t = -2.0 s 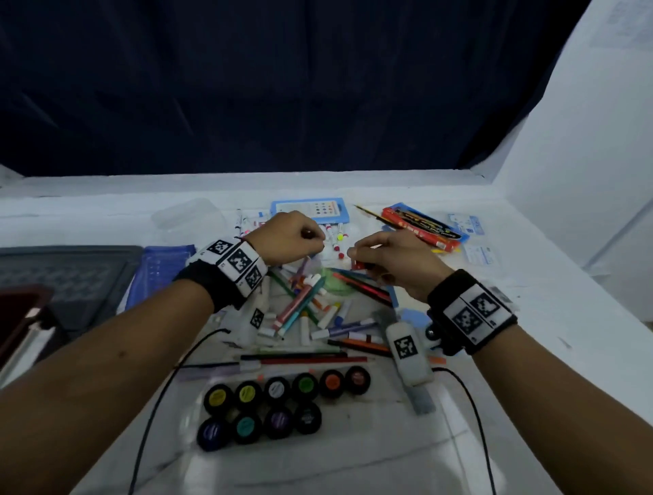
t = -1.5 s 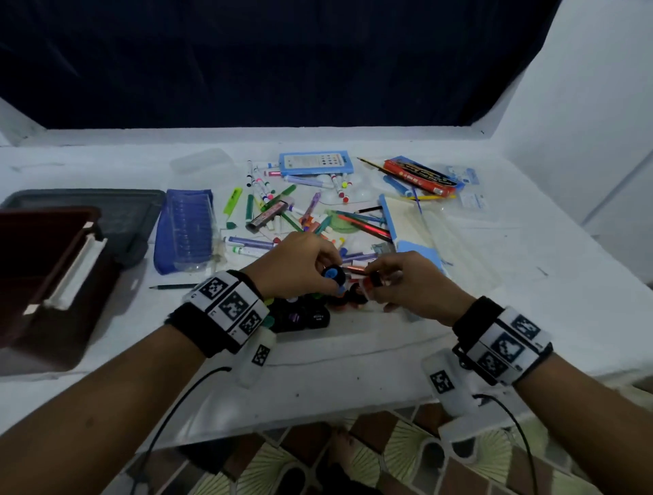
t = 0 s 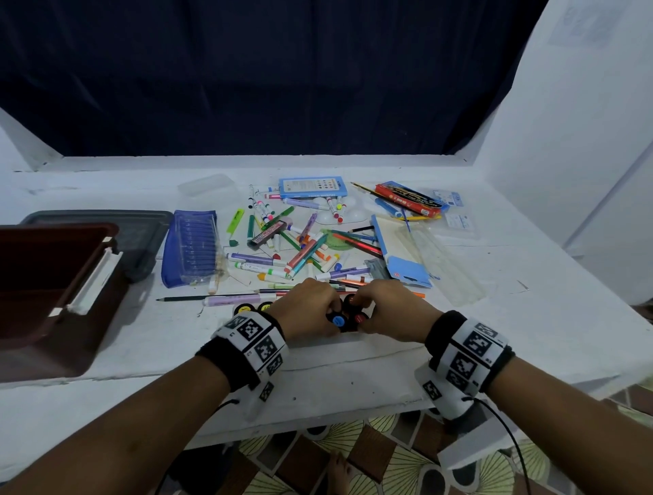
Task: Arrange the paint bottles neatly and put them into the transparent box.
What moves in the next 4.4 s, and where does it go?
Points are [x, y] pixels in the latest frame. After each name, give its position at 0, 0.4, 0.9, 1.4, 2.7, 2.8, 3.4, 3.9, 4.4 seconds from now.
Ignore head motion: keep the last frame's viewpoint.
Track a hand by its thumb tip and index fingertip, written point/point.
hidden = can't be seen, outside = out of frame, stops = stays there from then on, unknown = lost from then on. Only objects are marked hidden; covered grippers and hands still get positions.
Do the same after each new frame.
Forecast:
transparent paint box lid: [449, 267] [449, 267] [449, 267] [449, 267] [449, 267] [446, 264] [319, 256] [291, 312] [299, 319]
clear ribbed plastic tray: [197, 247] [197, 247] [207, 251] [231, 234] hidden hidden hidden [229, 254] [229, 254]
small pink and black case: [267, 234] [267, 234] [267, 234] [290, 229] hidden hidden [313, 231] stops
left hand: [338, 325]/[337, 313] [292, 257]/[285, 253] [213, 226]/[205, 218] [236, 242]/[230, 214] [333, 237]/[337, 222] [338, 235]/[342, 222] [295, 244]/[297, 244] [229, 298]/[227, 312] [233, 310]/[232, 324]
right hand: [355, 321]/[351, 306] [315, 257]/[317, 251] [261, 209]/[263, 203] [300, 235]/[292, 233] [426, 236]/[432, 228] [419, 261]/[432, 244] [347, 286]/[332, 251] [298, 334]/[275, 301] [359, 308]/[366, 301]

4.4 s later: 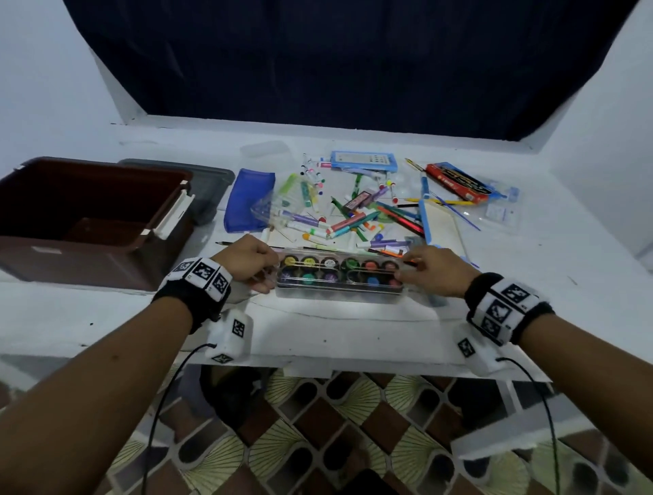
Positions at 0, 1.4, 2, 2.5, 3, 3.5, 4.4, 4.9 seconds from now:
blue-lidded paint bottle: [372, 281] [372, 281] [372, 281] [372, 282] [355, 229] [144, 159] [106, 211] [118, 236]
red-lidded paint bottle: [394, 283] hidden hidden [392, 284] [380, 232] [168, 159] [140, 216] [129, 240]
transparent box of paint bottles: [339, 276] [338, 275] [336, 274] [343, 275] [319, 224] [108, 154] [77, 215] [95, 229]
transparent paint box lid: [339, 268] [339, 269] [337, 270] [344, 271] [320, 218] [96, 144] [72, 207] [90, 221]
left hand: [280, 258]/[278, 271] [283, 265]/[263, 260] [283, 263]/[266, 257] [299, 305]/[299, 256] [262, 247]/[262, 191] [37, 184]/[47, 117] [5, 199]/[15, 195] [9, 198]/[23, 189]
right hand: [394, 273]/[402, 270] [387, 279]/[404, 287] [388, 279]/[407, 294] [384, 311]/[384, 271] [374, 256]/[376, 213] [152, 187]/[170, 152] [100, 224]/[109, 199] [62, 224]/[85, 198]

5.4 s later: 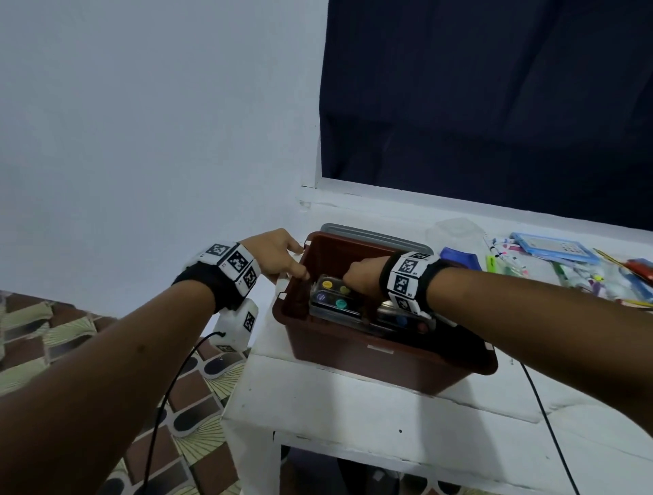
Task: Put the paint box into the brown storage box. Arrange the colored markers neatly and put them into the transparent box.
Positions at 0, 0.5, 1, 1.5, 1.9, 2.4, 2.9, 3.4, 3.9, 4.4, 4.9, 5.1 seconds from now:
transparent box of paint bottles: [362, 308] [370, 306] [376, 305] stops
transparent paint box lid: [362, 302] [371, 299] [377, 300] stops
clear ribbed plastic tray: [528, 311] [528, 311] [528, 311] [528, 311] [528, 311] [525, 298] [534, 259] [558, 275] [562, 331] [611, 386] [615, 416] [612, 410]
white marker with orange bands: [583, 372] [583, 372] [583, 372] [583, 372] [583, 372] [582, 384] [606, 401] [619, 409] [607, 364] stops
left hand: [306, 277]/[307, 270] [323, 251]/[305, 219] [475, 245]/[463, 230] [606, 295]/[587, 282] [534, 323]/[525, 315] [543, 321]/[511, 290] [526, 262]/[521, 259] [556, 273]/[555, 260] [577, 318]/[584, 307] [617, 382]/[619, 367] [629, 413]/[618, 398] [639, 428]/[625, 428]
right hand: [362, 317]/[357, 291] [367, 289]/[360, 266] [559, 284]/[550, 271] outside outside/[652, 359] [612, 360]/[589, 338] [609, 343]/[585, 325] [637, 386]/[626, 385] [646, 373]/[637, 367] outside outside outside

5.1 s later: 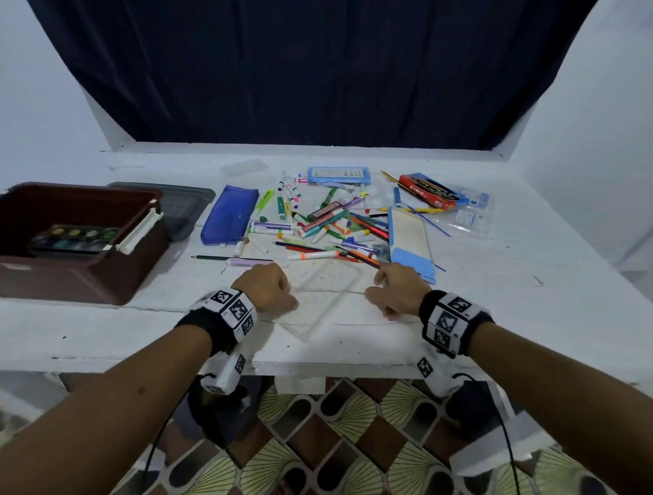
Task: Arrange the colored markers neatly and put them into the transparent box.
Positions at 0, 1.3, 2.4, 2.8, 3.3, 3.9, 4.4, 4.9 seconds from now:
short white marker with ochre tip: hidden hidden hidden hidden [289, 223] [265, 295] [270, 291] [275, 293]
short white marker with yellow tip: hidden hidden hidden hidden [337, 233] [293, 282] [288, 287] [290, 291]
left hand: [295, 302]/[280, 304] [287, 312]/[290, 278] [328, 231]/[313, 221] [331, 220]/[315, 219] [290, 223]/[294, 220] [268, 280]/[263, 288] [270, 280]/[262, 288] [276, 280]/[266, 287]
right hand: [367, 291]/[377, 284] [349, 312]/[338, 277] [363, 229]/[365, 227] [357, 225]/[363, 224] [335, 226]/[331, 224] [285, 271]/[286, 269] [284, 278]/[284, 277] [285, 279]/[288, 280]

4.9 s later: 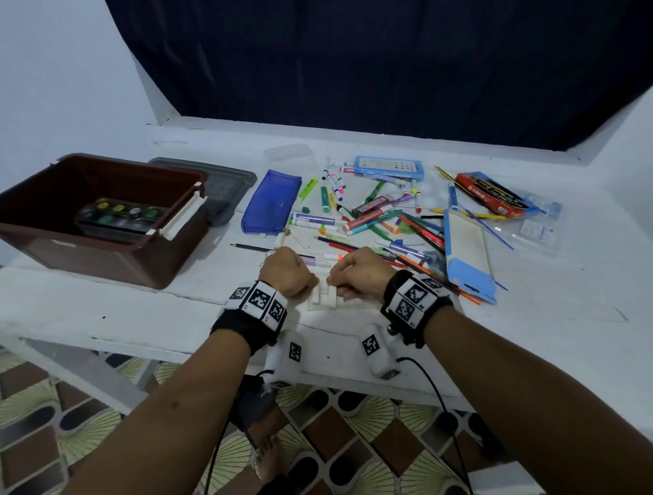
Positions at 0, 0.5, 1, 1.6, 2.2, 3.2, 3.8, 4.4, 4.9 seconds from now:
small pink and black case: [369, 206] [369, 206] [369, 206] [369, 206] [369, 206] [354, 194] hidden hidden [342, 206]
translucent purple pen: [393, 199] [393, 199] [393, 199] [393, 199] [393, 199] [393, 199] [371, 189] [381, 184] [386, 197]
left hand: [319, 280]/[308, 287] [324, 288]/[315, 270] [318, 288]/[314, 271] [317, 288]/[313, 271] [338, 247]/[333, 243] [350, 219]/[343, 218] [348, 204]/[352, 189] [350, 205]/[350, 197] [372, 226]/[378, 223]
right hand: [328, 281]/[332, 282] [323, 279]/[331, 272] [327, 289]/[329, 282] [329, 291]/[332, 291] [433, 248]/[435, 257] [409, 220]/[417, 223] [383, 210]/[387, 209] [374, 212]/[377, 209] [412, 210]/[418, 212]

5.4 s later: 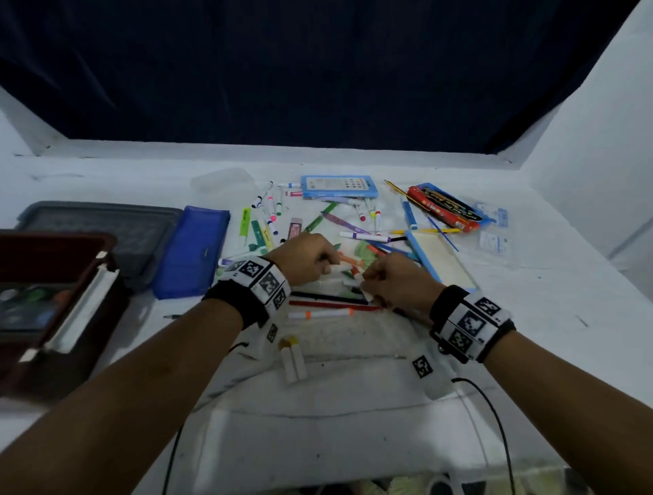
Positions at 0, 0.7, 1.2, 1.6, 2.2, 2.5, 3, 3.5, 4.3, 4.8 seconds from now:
short white marker with blue tip: [337, 268] [309, 355] [309, 361] [308, 358] [304, 355] stops
short white marker with orange-red tip: [362, 286] [333, 339] [333, 341] [334, 341] [332, 344] [317, 354] [313, 355] stops
left hand: [325, 263]/[336, 262] [292, 339]/[307, 344] [306, 344]/[316, 343] [306, 345]/[311, 338] [298, 332]/[304, 321] [286, 375]/[288, 323] [285, 386]/[283, 328] [288, 383]/[282, 328] [280, 382]/[268, 344] [272, 319]/[266, 308]
right hand: [363, 281]/[372, 296] [335, 338]/[336, 347] [333, 338]/[336, 347] [332, 336]/[333, 345] [334, 341]/[332, 335] [318, 349]/[322, 356] [309, 354]/[308, 336] [310, 350]/[304, 327] [309, 357]/[305, 340] [309, 313]/[310, 307]

